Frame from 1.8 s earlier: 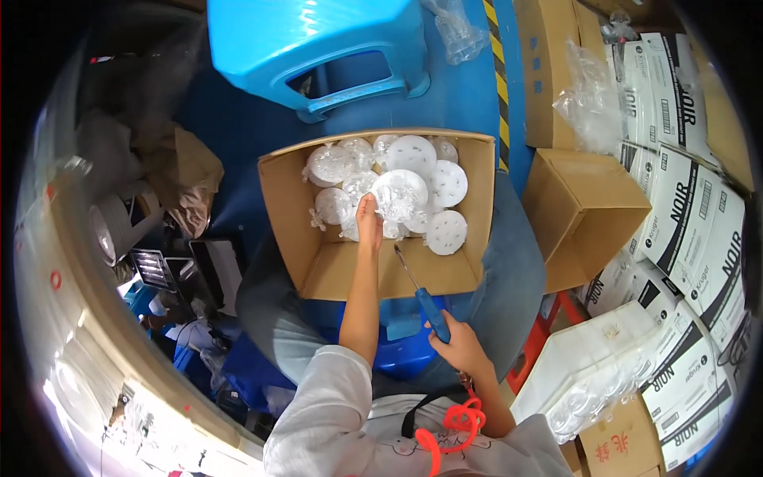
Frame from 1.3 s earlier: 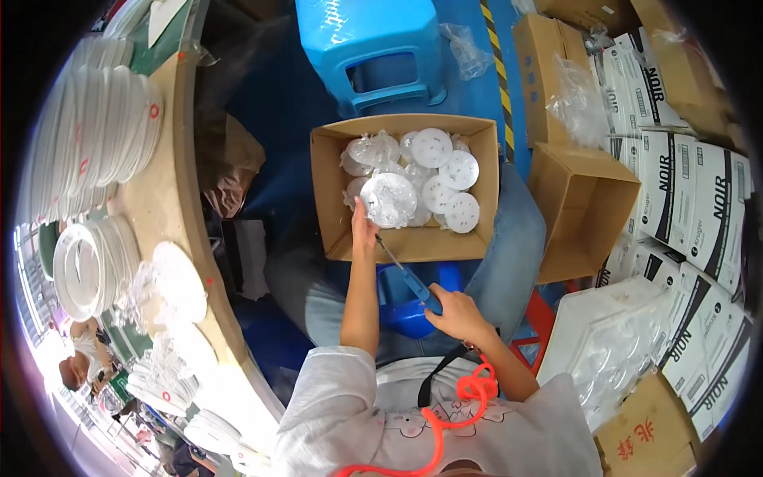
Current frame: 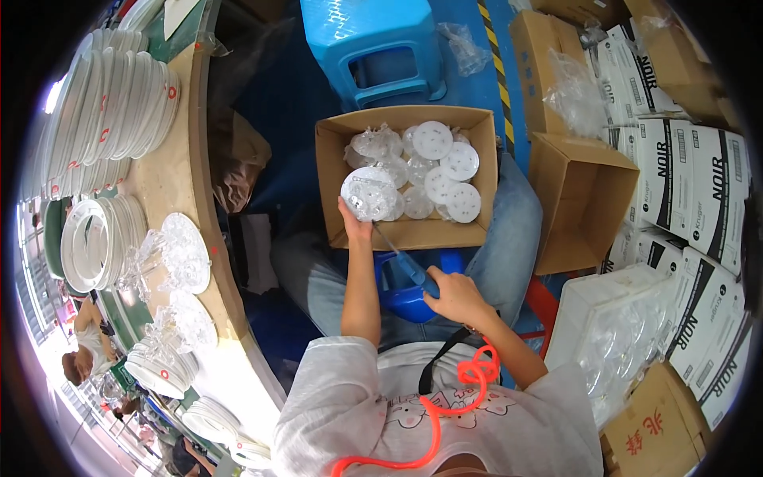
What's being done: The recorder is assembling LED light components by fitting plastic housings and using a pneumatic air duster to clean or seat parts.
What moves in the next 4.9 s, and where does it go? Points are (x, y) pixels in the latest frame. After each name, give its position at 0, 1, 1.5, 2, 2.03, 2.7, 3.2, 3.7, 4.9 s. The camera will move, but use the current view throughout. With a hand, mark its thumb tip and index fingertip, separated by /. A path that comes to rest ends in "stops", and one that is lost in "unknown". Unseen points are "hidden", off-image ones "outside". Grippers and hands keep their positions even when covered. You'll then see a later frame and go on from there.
blue air duster gun with orange hose: (417, 274) (445, 274) (444, 263) (424, 285) (424, 286) (482, 253) (479, 265) (463, 263) (462, 248)
white disc with clear plastic ornaments: (368, 194) (361, 204) (361, 212) (371, 209) (367, 209) (255, 377) (228, 376) (227, 383) hidden
left hand: (337, 195)/(353, 184) (332, 202)/(346, 192) (331, 209)/(346, 200) (333, 209)/(355, 194) (328, 211)/(351, 195) (226, 397)/(236, 366) (221, 407)/(218, 400) (265, 343)/(246, 335) (437, 174)/(446, 140)
right hand: (423, 298)/(429, 281) (450, 292)/(456, 283) (439, 289)/(444, 280) (433, 303)/(439, 290) (432, 307)/(438, 295) (474, 278)/(468, 270) (470, 287)/(466, 282) (459, 284)/(462, 280) (453, 262)/(455, 259)

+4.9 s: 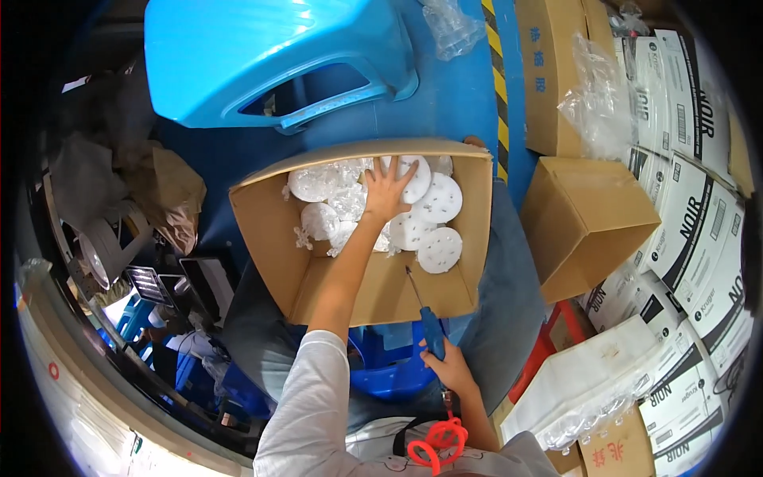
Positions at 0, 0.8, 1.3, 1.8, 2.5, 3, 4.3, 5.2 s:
blue air duster gun with orange hose: (433, 333) (403, 399) (377, 420) (378, 416) (379, 401) (378, 406) (386, 414) (391, 434)
white disc with clear plastic ornaments: (407, 178) (305, 287) (281, 305) (299, 305) (249, 319) (265, 310) (254, 317) (260, 352)
left hand: (403, 207)/(414, 164) (280, 300)/(298, 261) (256, 321)/(274, 285) (268, 323)/(283, 288) (227, 341)/(233, 301) (239, 335)/(247, 295) (233, 353)/(239, 309) (240, 393)/(243, 344)
right hand: (421, 353)/(424, 344) (409, 418)/(412, 401) (385, 435)/(387, 422) (385, 432)/(387, 418) (387, 416)/(388, 403) (388, 419)/(390, 402) (389, 433)/(392, 414) (396, 447)/(396, 432)

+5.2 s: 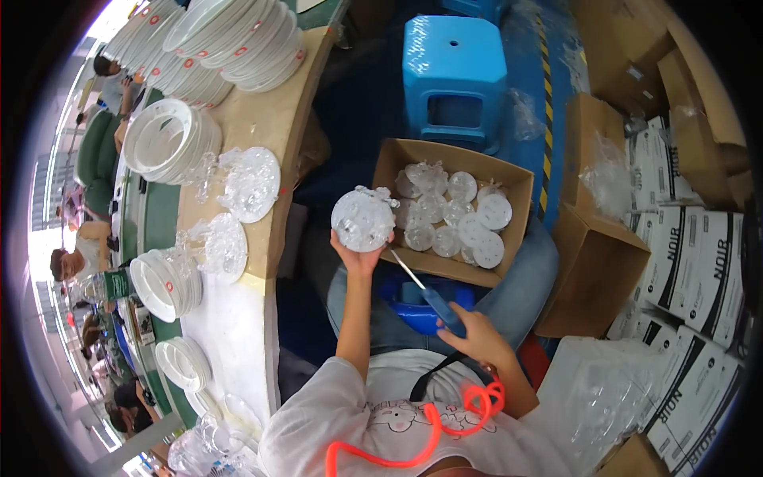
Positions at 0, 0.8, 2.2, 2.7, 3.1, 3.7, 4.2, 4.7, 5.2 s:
blue air duster gun with orange hose: (444, 311) (482, 290) (357, 374) (380, 344) (474, 304) (499, 267) (477, 276) (481, 281) (481, 270)
white disc with clear plastic ornaments: (361, 221) (228, 327) (217, 334) (209, 341) (229, 325) stops
left hand: (328, 231)/(359, 203) (207, 346)/(216, 325) (185, 354)/(187, 327) (188, 352)/(175, 344) (200, 348)/(174, 365) (468, 233)/(467, 208) (460, 252)/(471, 224) (460, 255)/(480, 228) (453, 258)/(474, 231)
right hand: (442, 331)/(447, 315) (470, 308)/(471, 302) (376, 394)/(368, 385) (393, 362)/(389, 341) (468, 320)/(481, 314) (488, 275)/(490, 281) (470, 281)/(473, 289) (473, 284)/(473, 292) (473, 276)/(474, 281)

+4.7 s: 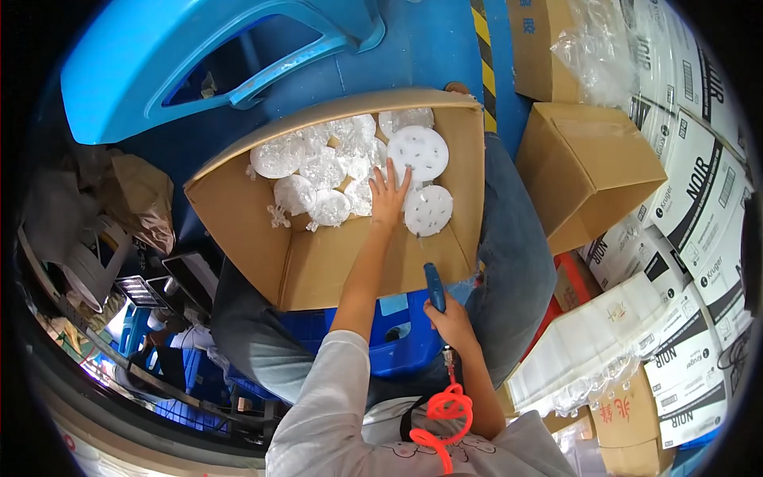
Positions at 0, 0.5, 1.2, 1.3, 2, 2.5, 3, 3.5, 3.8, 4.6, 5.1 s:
blue air duster gun with orange hose: (435, 287) (431, 289) (380, 362) (377, 367) (406, 402) (379, 415) (404, 387) (398, 408) (392, 408) (386, 407) (374, 409)
white disc with clear plastic ornaments: (403, 188) (390, 198) (294, 242) (286, 255) (276, 348) (274, 325) (272, 343) (269, 350) (275, 355) (269, 364) (270, 372)
left hand: (395, 205)/(407, 167) (387, 216)/(401, 179) (262, 248)/(291, 207) (257, 259)/(285, 215) (252, 360)/(261, 298) (253, 331)/(262, 286) (249, 349)/(261, 294) (247, 356)/(259, 301) (254, 363)/(259, 305) (251, 373)/(253, 317) (253, 381)/(254, 323)
right hand: (425, 305)/(429, 306) (422, 310)/(425, 306) (388, 383)/(390, 369) (387, 390)/(389, 374) (413, 419)/(413, 402) (390, 431)/(393, 414) (404, 407)/(409, 386) (405, 424)/(407, 407) (402, 425)/(403, 405) (398, 423)/(402, 406) (388, 426)/(392, 408)

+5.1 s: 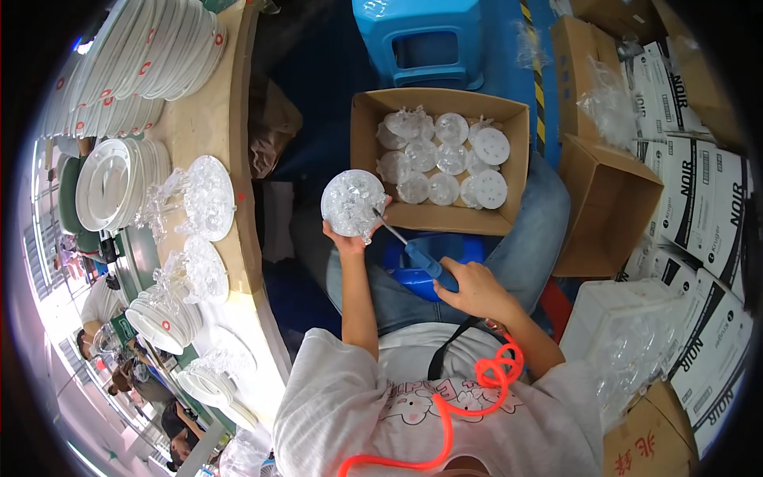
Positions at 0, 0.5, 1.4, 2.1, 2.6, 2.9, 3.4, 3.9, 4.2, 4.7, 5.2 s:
blue air duster gun with orange hose: (429, 264) (435, 261) (472, 287) (491, 260) (498, 256) (452, 292) (362, 350) (374, 346) (389, 337) (445, 290) (490, 252)
white disc with clear plastic ornaments: (353, 203) (353, 201) (345, 214) (239, 352) (220, 350) (223, 348) (225, 362) (208, 384) (219, 365) (230, 353) (230, 353)
left hand: (321, 222)/(351, 183) (320, 222)/(350, 182) (316, 231)/(349, 193) (245, 362)/(242, 317) (230, 351)/(228, 325) (233, 356)/(230, 332) (241, 352)/(235, 337) (236, 360)/(220, 345) (229, 375)/(227, 361) (220, 385)/(240, 369) (307, 358)/(316, 352)
right hand: (436, 291)/(444, 276) (442, 286)/(451, 273) (469, 311)/(468, 293) (484, 283)/(480, 276) (490, 278)/(487, 274) (453, 317)/(448, 311) (379, 376)/(373, 374) (388, 374)/(384, 370) (402, 362)/(396, 356) (443, 311)/(446, 303) (485, 268)/(489, 269)

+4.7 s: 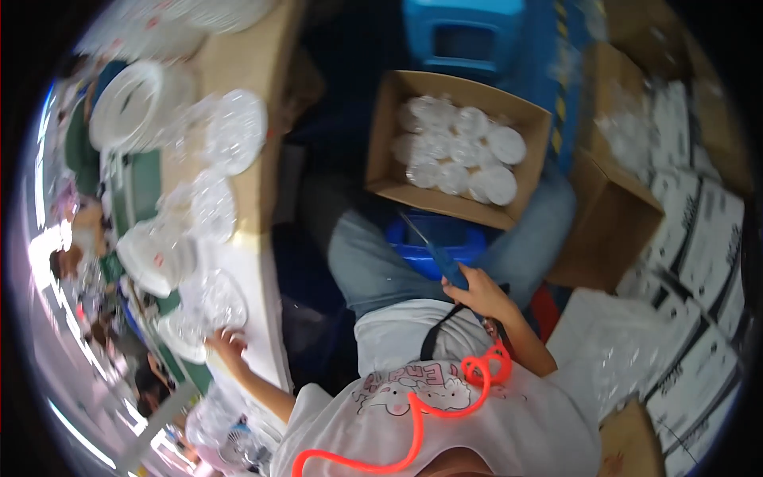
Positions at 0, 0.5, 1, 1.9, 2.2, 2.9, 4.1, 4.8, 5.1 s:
blue air duster gun with orange hose: (449, 268) (496, 242) (500, 234) (494, 228) (468, 215) (458, 241) (449, 250) (471, 258) (463, 264)
white disc with clear plastic ornaments: (498, 185) (498, 185) (493, 189) (467, 150) (440, 133) (406, 156) (388, 157) (365, 171) (357, 176)
left hand: (201, 337)/(224, 323) (302, 313)/(311, 310) (491, 197)/(499, 183) (453, 141)/(465, 147) (408, 123)/(435, 116) (367, 151)/(390, 140) (355, 156)/(383, 140) (331, 177)/(361, 144) (324, 184)/(346, 150)
right hand: (445, 289)/(448, 282) (489, 257)/(492, 259) (499, 242)/(501, 247) (495, 236)/(498, 232) (473, 231)/(477, 228) (464, 262)/(466, 245) (456, 274)/(458, 254) (472, 278)/(472, 270) (467, 286)/(467, 272)

